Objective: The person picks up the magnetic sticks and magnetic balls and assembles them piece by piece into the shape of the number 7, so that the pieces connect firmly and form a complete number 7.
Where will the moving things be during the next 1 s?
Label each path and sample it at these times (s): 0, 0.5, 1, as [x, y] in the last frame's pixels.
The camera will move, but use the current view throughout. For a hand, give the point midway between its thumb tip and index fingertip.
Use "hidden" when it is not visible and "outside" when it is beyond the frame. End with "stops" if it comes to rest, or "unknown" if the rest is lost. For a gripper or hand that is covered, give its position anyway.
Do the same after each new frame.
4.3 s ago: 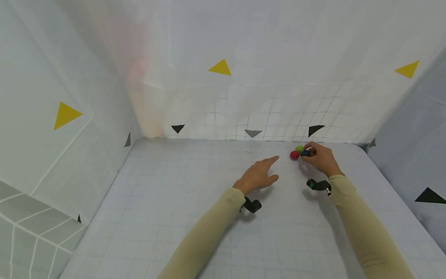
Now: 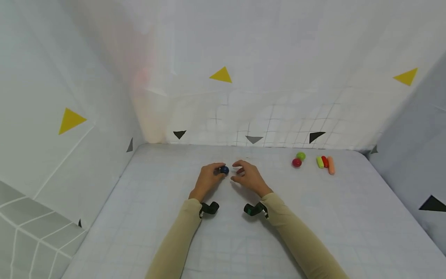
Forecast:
right hand: [237, 172] [240, 172] [253, 165]

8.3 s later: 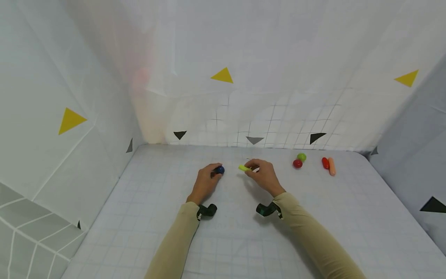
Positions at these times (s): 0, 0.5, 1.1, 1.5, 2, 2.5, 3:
yellow-green magnetic stick: [245, 168] [236, 171] [231, 172] stops
right hand: [249, 169] [241, 172] [236, 171] [234, 172] [237, 170] [242, 170] [251, 169]

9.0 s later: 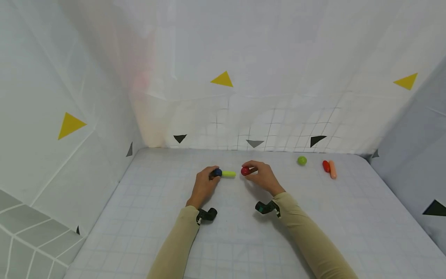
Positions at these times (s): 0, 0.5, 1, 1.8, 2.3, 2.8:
right hand: [249, 172] [243, 174] [244, 174] [253, 170] [261, 167] [277, 165]

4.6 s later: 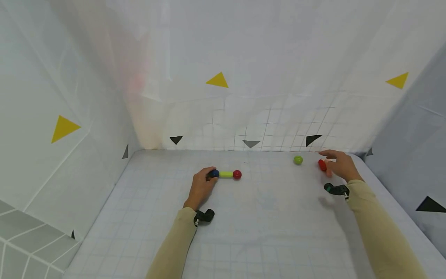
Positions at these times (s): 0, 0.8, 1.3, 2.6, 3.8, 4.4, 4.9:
long orange magnetic stick: [328, 169] [329, 170] [328, 171] [314, 163] [291, 165] [280, 164] [272, 165]
right hand: [329, 161] [332, 170] [333, 172] [318, 163] [295, 164] [285, 164] [276, 165]

